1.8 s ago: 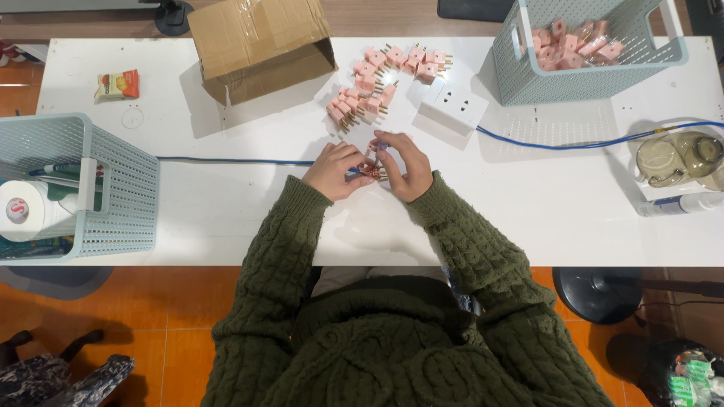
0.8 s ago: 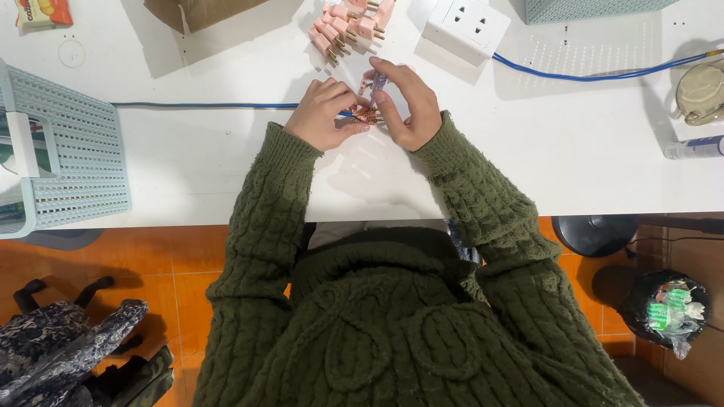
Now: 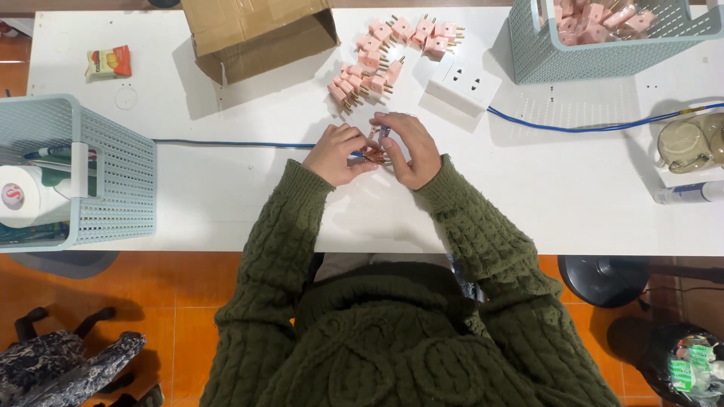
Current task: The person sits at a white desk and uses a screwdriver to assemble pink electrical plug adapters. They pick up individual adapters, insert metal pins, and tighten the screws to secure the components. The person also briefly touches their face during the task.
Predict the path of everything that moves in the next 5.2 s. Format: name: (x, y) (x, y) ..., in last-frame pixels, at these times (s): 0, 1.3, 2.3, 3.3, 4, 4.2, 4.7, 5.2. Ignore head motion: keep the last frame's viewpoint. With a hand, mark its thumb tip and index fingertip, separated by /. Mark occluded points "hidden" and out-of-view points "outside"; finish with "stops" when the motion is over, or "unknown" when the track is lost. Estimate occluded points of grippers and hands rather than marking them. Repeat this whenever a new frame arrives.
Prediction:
clear tester screwdriver: (382, 136) (384, 134) (437, 114) stops
left hand: (379, 167)/(370, 152) (377, 167)/(373, 151) (378, 169)/(377, 148) (355, 131)/(335, 165) (369, 161)/(369, 154) (367, 164)/(366, 156) stops
right hand: (381, 139)/(376, 115) (381, 137)/(378, 115) (436, 119)/(443, 111) (381, 154)/(386, 147) (381, 159)/(387, 152) stops

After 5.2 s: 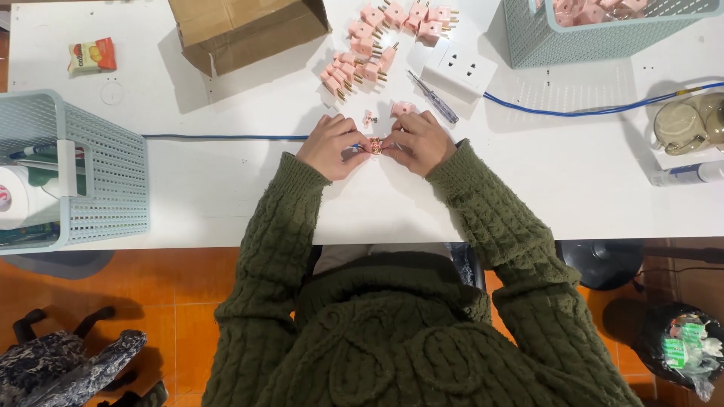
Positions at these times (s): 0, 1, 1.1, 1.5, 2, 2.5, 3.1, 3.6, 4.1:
left hand: (368, 156)/(365, 152) (379, 153)/(372, 147) (379, 153)/(372, 147) (377, 146)/(373, 140) (376, 144)/(371, 143) (375, 142)/(372, 138) (378, 149)/(372, 140) (374, 142)/(370, 139) (373, 140)/(370, 139)

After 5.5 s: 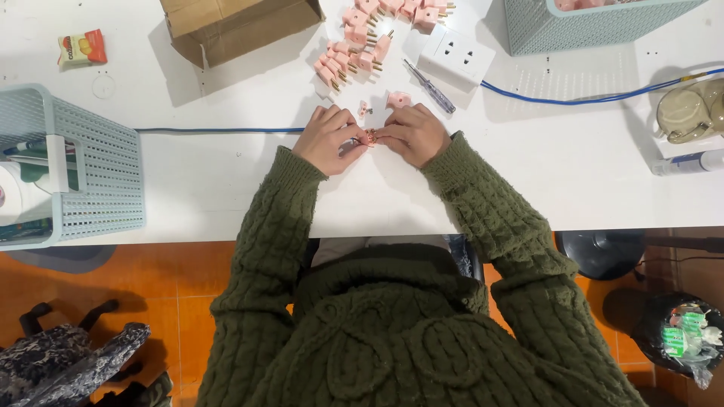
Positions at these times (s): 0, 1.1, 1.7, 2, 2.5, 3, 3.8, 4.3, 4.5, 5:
right hand: (377, 141)/(380, 135) (378, 146)/(381, 140) (379, 143)/(383, 137) (378, 144)/(380, 138) (375, 143)/(378, 138) (373, 144)/(374, 139) (374, 139)/(374, 137) (377, 140)/(379, 138) (376, 141)/(377, 139) (423, 100)/(431, 84)

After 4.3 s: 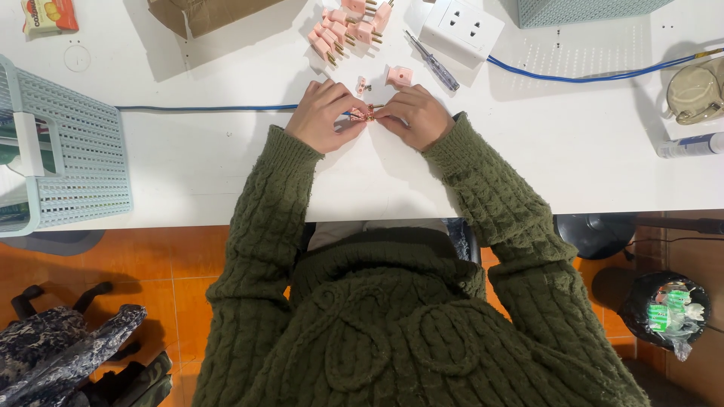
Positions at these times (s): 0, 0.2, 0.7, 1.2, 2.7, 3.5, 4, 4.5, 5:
clear tester screwdriver: (433, 62) (433, 62) (434, 66) (441, 53) (387, 90) (383, 91) (384, 97) stops
right hand: (377, 119)/(378, 117) (375, 121)/(376, 118) (426, 75)/(435, 58) (449, 59)/(464, 49) (387, 89)/(390, 66) (388, 94)/(380, 72) (388, 94)/(376, 72) (380, 107)/(367, 85) (382, 109)/(372, 85)

